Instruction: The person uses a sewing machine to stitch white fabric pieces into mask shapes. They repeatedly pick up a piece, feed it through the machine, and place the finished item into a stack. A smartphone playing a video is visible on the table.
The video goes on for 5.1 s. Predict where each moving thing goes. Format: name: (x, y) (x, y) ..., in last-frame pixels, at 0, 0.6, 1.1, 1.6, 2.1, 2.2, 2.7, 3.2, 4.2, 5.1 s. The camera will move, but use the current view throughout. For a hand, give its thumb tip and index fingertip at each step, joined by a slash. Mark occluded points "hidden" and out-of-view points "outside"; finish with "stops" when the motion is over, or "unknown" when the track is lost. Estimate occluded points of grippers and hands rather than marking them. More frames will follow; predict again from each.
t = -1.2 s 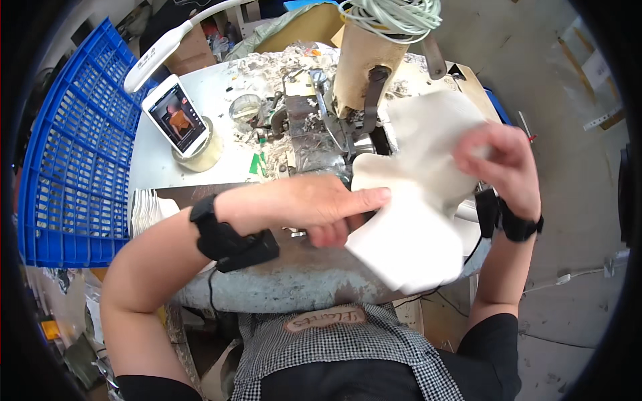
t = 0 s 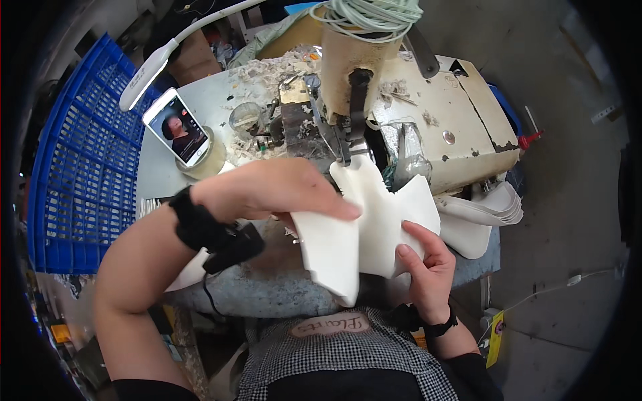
white fabric piece: (369, 223) (323, 226) (299, 200) (358, 198) (366, 189) (365, 188) (397, 162) (424, 245) (391, 225) (522, 256)
left hand: (349, 214)/(329, 229) (301, 189)/(296, 176) (289, 151)/(287, 142) (335, 161)/(331, 154) (318, 159)/(298, 174) (315, 160)/(297, 175) (333, 177)/(312, 196) (347, 216)/(335, 228) (331, 180)/(317, 188) (476, 315)/(524, 292)
right hand: (400, 249)/(404, 225) (348, 350)/(338, 269) (290, 338)/(293, 231) (341, 299)/(413, 230) (399, 232)/(400, 209) (404, 230)/(403, 202) (431, 177)/(426, 160) (442, 292)/(448, 285) (406, 268)/(428, 258) (501, 288)/(498, 267)

